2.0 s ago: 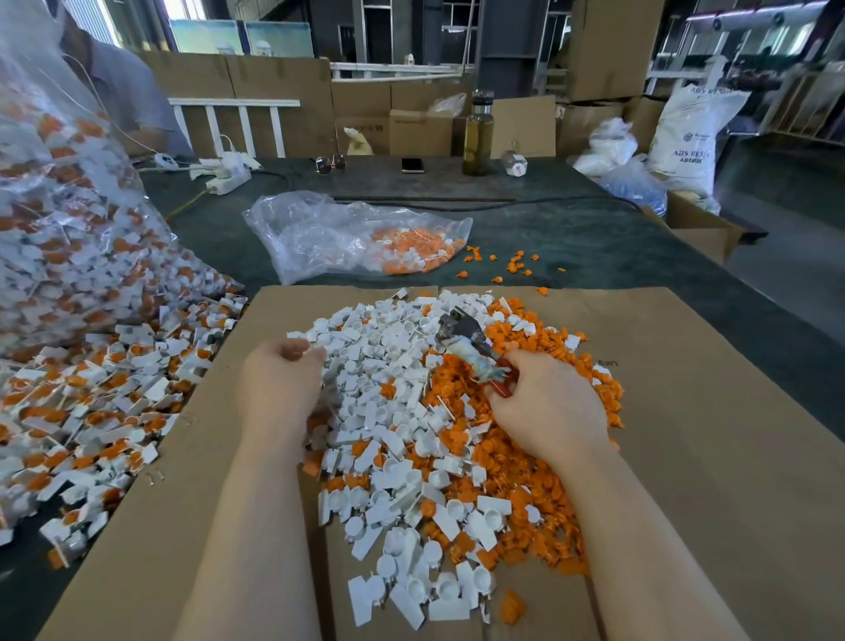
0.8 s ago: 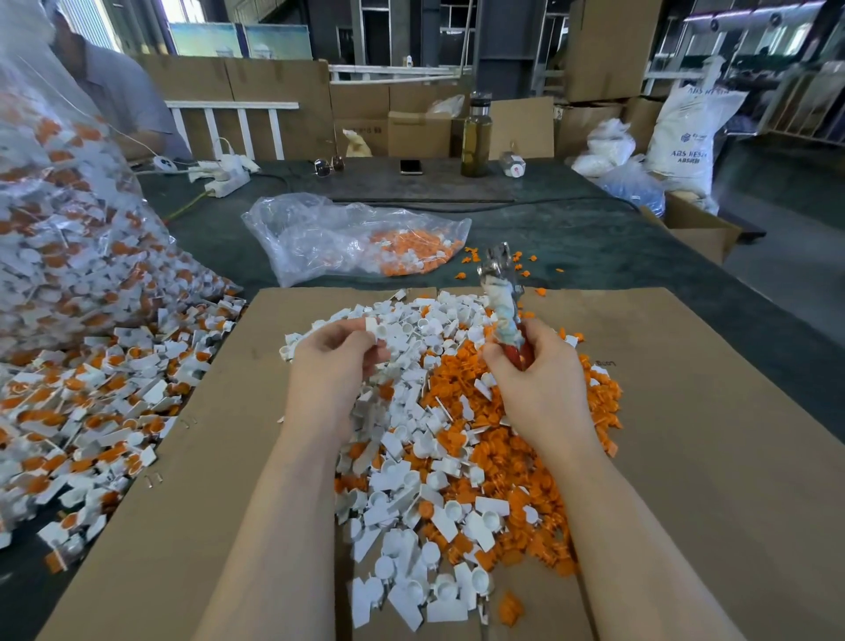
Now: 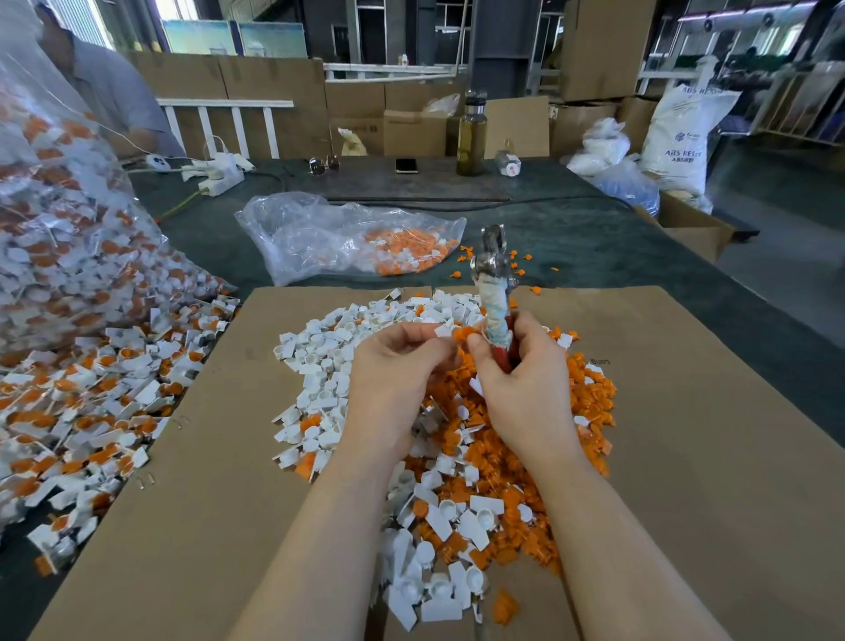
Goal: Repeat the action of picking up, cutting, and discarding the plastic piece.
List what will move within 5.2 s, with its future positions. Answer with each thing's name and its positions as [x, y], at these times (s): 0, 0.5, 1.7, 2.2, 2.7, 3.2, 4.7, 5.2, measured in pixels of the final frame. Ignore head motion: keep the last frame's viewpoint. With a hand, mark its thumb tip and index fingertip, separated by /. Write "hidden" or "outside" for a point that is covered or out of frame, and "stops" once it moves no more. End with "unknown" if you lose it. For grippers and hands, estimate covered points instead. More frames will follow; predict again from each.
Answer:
red-handled pliers wrapped in tape: [495, 304] [504, 303] [475, 309] [469, 329] [472, 312] [479, 310] [443, 353] [483, 330]
small white plastic piece: [444, 330] [453, 325] [442, 329] [397, 311] [427, 324] [436, 329] [383, 308] [203, 359]
small orange plastic cap: [463, 336] [472, 324] [455, 333] [414, 310] [443, 329] [452, 332] [395, 310] hidden
left hand: [452, 344]/[449, 339] [465, 338]/[459, 335] [451, 329]/[443, 336] [409, 314]/[406, 315] [438, 327]/[427, 329] [445, 333]/[438, 334] [393, 316]/[392, 312] [205, 365]/[207, 354]
right hand: [468, 331]/[473, 329] [476, 328]/[486, 325] [463, 346]/[464, 338] [457, 375]/[456, 362] [449, 342]/[458, 340] [455, 338]/[459, 334] [443, 387]/[440, 384] [481, 359]/[489, 369]

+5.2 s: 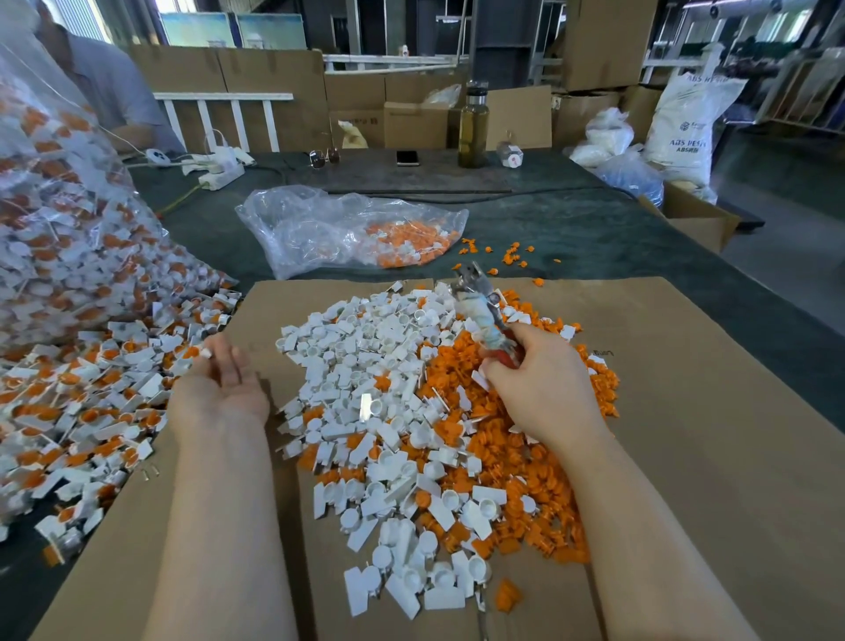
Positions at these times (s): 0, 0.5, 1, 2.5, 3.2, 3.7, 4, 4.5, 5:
red-handled pliers wrapped in tape: [485, 321] [458, 358] [451, 365] [519, 287] [506, 290] [510, 293] [508, 295] [490, 298] [477, 315]
small white plastic piece: hidden hidden hidden [411, 310] [458, 332] [459, 318] [462, 319] [452, 319] [410, 303]
small orange plastic cap: hidden hidden hidden hidden [468, 320] [476, 316] [477, 317] [468, 319] [426, 303]
left hand: [207, 358]/[208, 347] [291, 327]/[285, 316] [317, 354]/[307, 362] [411, 302]/[421, 321] [457, 329]/[455, 328] [466, 329]/[462, 324] [469, 328]/[466, 324] [463, 319]/[459, 324] [418, 305]/[414, 310]
right hand: [483, 350]/[491, 361] [471, 376]/[483, 385] [458, 382]/[468, 365] [488, 313]/[491, 317] [475, 316]/[479, 310] [477, 316]/[489, 315] [475, 317]/[490, 318] [470, 328]/[479, 326] [463, 357]/[465, 350]

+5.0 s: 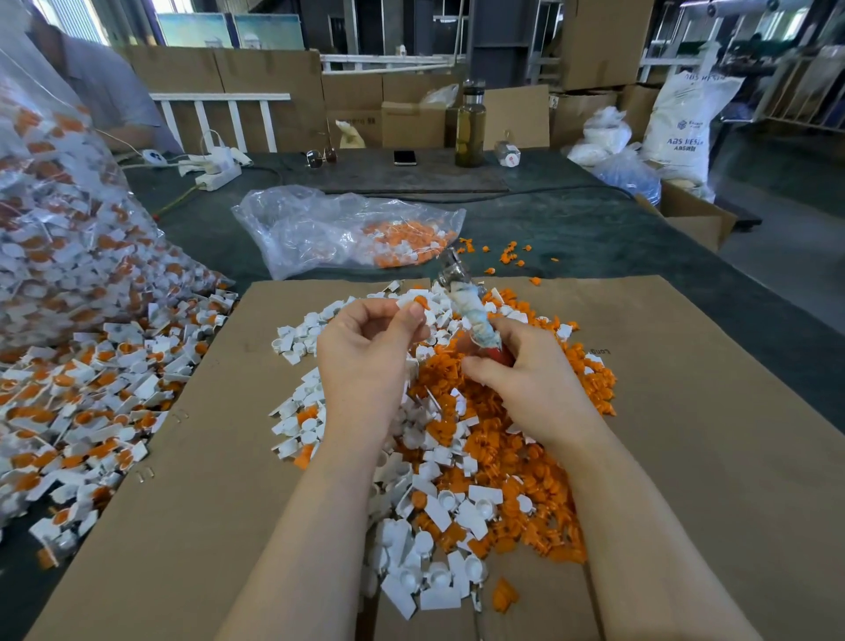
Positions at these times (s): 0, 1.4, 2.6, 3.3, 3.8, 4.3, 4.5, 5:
red-handled pliers wrapped in tape: [473, 315] [458, 332] [447, 343] [465, 350] [454, 362] [460, 345] [476, 316] [488, 299]
small white plastic piece: [405, 303] [387, 297] [348, 298] hidden hidden hidden hidden hidden
small orange plastic cap: [421, 303] [403, 296] [361, 291] hidden hidden hidden hidden hidden
small white plastic piece: hidden hidden hidden hidden hidden hidden [388, 316] [441, 331]
left hand: [413, 305]/[410, 309] [399, 301]/[396, 305] [362, 301]/[359, 301] [243, 329]/[233, 325] [335, 362]/[320, 365] [343, 336]/[327, 332] [392, 324]/[387, 308] [447, 345]/[453, 331]
right hand: [459, 356]/[461, 349] [447, 377]/[449, 364] [449, 373]/[447, 367] [469, 371]/[485, 381] [468, 383]/[483, 380] [467, 366]/[484, 365] [462, 344]/[477, 344] [466, 337]/[467, 319]

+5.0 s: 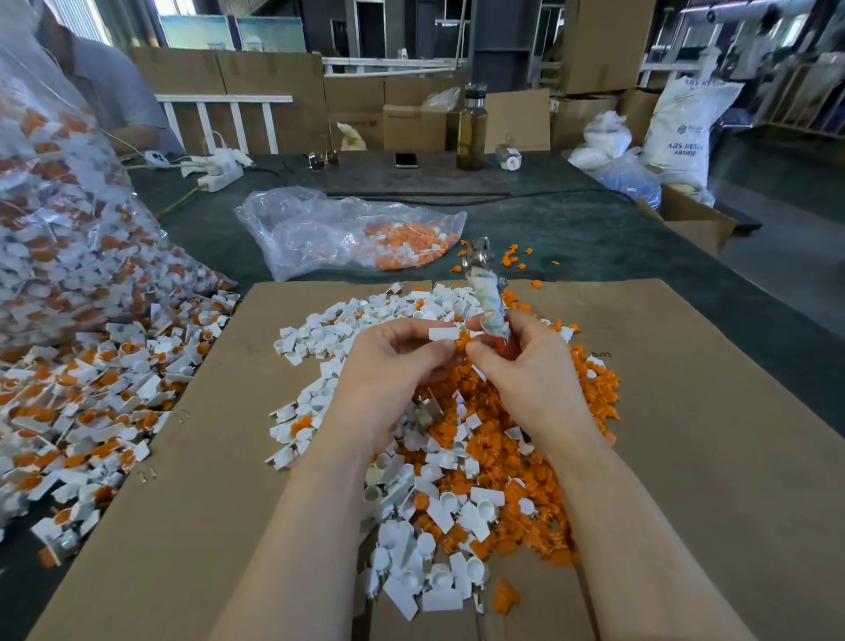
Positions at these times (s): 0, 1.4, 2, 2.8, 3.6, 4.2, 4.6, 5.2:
red-handled pliers wrapped in tape: [490, 301] [499, 297] [491, 297] [464, 333] [450, 347] [484, 324] [463, 349] [454, 363]
small white plastic piece: [444, 333] [460, 323] [458, 325] [397, 301] [391, 303] hidden hidden hidden
small orange plastic cap: [465, 338] [474, 323] [472, 326] [413, 301] [402, 305] hidden hidden hidden
left hand: [450, 347]/[455, 333] [471, 330]/[463, 324] [470, 332]/[464, 329] [409, 306]/[405, 304] [404, 311]/[400, 309] [205, 361]/[209, 348] [295, 327]/[291, 319] [340, 361]/[336, 362]
right hand: [468, 339]/[469, 322] [473, 326]/[489, 323] [474, 333]/[479, 327] [455, 387]/[453, 368] [460, 390]/[444, 387] [489, 358]/[500, 375] [480, 374]/[492, 384] [459, 378]/[471, 351]

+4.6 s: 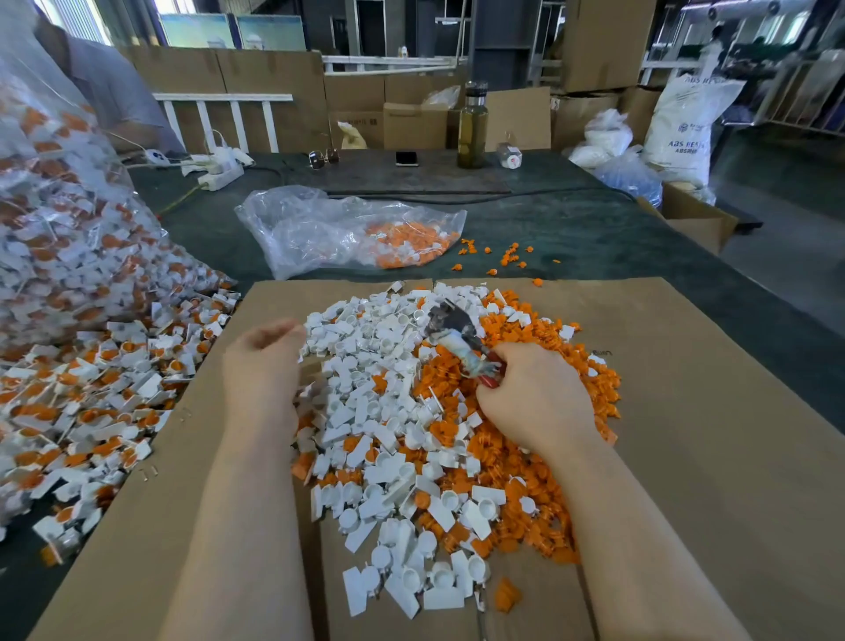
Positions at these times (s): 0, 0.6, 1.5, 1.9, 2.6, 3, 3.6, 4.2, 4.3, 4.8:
red-handled pliers wrapped in tape: [463, 348] [455, 361] [471, 323] [499, 293] [508, 293] [506, 291] [505, 294] [491, 296] [484, 300] [471, 327]
small white plastic piece: hidden hidden [398, 317] [435, 323] [435, 319] [449, 316] [457, 314] [458, 316] [451, 317] [407, 305]
small orange plastic cap: hidden hidden hidden [464, 333] [472, 323] [476, 315] [475, 314] [472, 319] [467, 319] [423, 304]
left hand: [296, 326]/[292, 318] [341, 359]/[336, 360] [398, 310]/[397, 323] [451, 322]/[445, 324] [443, 325]/[438, 319] [456, 323]/[451, 317] [466, 320]/[463, 309] [470, 319]/[468, 311] [465, 317]/[460, 313] [421, 310]/[416, 303]
right hand: [481, 372]/[493, 382] [460, 376]/[472, 349] [468, 352]/[478, 352] [472, 329]/[474, 321] [478, 315]/[483, 318] [476, 314]/[491, 314] [475, 317]/[492, 317] [474, 330]/[481, 319] [472, 335]/[474, 329] [465, 378]/[462, 364]

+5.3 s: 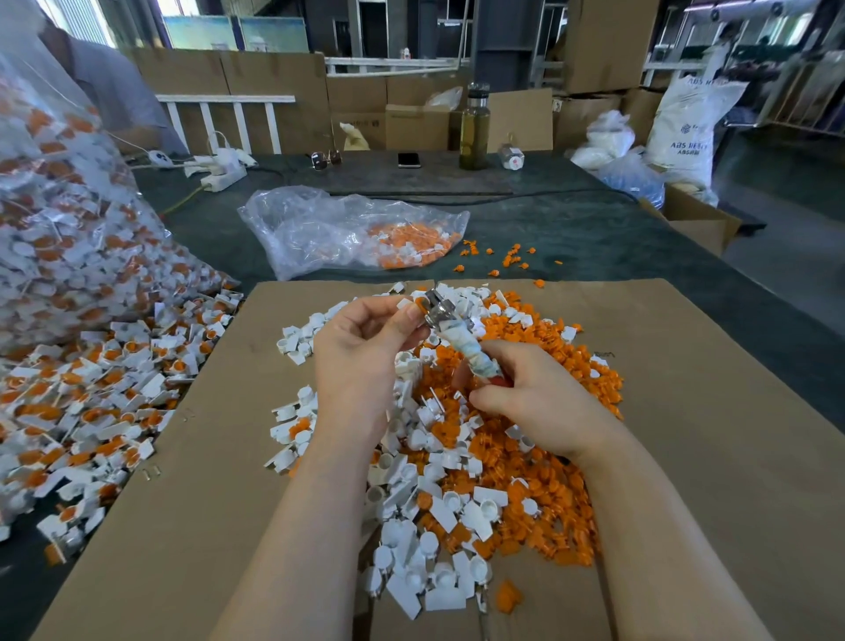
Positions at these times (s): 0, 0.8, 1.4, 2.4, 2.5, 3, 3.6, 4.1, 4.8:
red-handled pliers wrapped in tape: [463, 342] [457, 341] [487, 330] [456, 342] [466, 333] [483, 311] [486, 304] [498, 296] [505, 291]
small white plastic piece: [405, 304] [380, 296] hidden hidden hidden hidden hidden hidden hidden
small orange plastic cap: [421, 304] [394, 292] hidden hidden hidden hidden hidden hidden hidden
small white plastic piece: hidden hidden hidden hidden [331, 335] [429, 329] [430, 328] [439, 326] [442, 321]
left hand: [416, 309]/[412, 304] [393, 305]/[386, 298] [212, 353]/[212, 339] [346, 350]/[343, 346] [349, 333]/[347, 324] [460, 350]/[452, 319] [460, 345]/[455, 315] [447, 333]/[457, 314] [454, 328]/[450, 323]
right hand: [467, 394]/[455, 382] [461, 383]/[455, 375] [489, 360]/[501, 373] [454, 360]/[472, 360] [460, 352]/[479, 354] [466, 341]/[465, 339] [459, 339]/[461, 335] [464, 327]/[469, 326] [470, 323]/[475, 321]

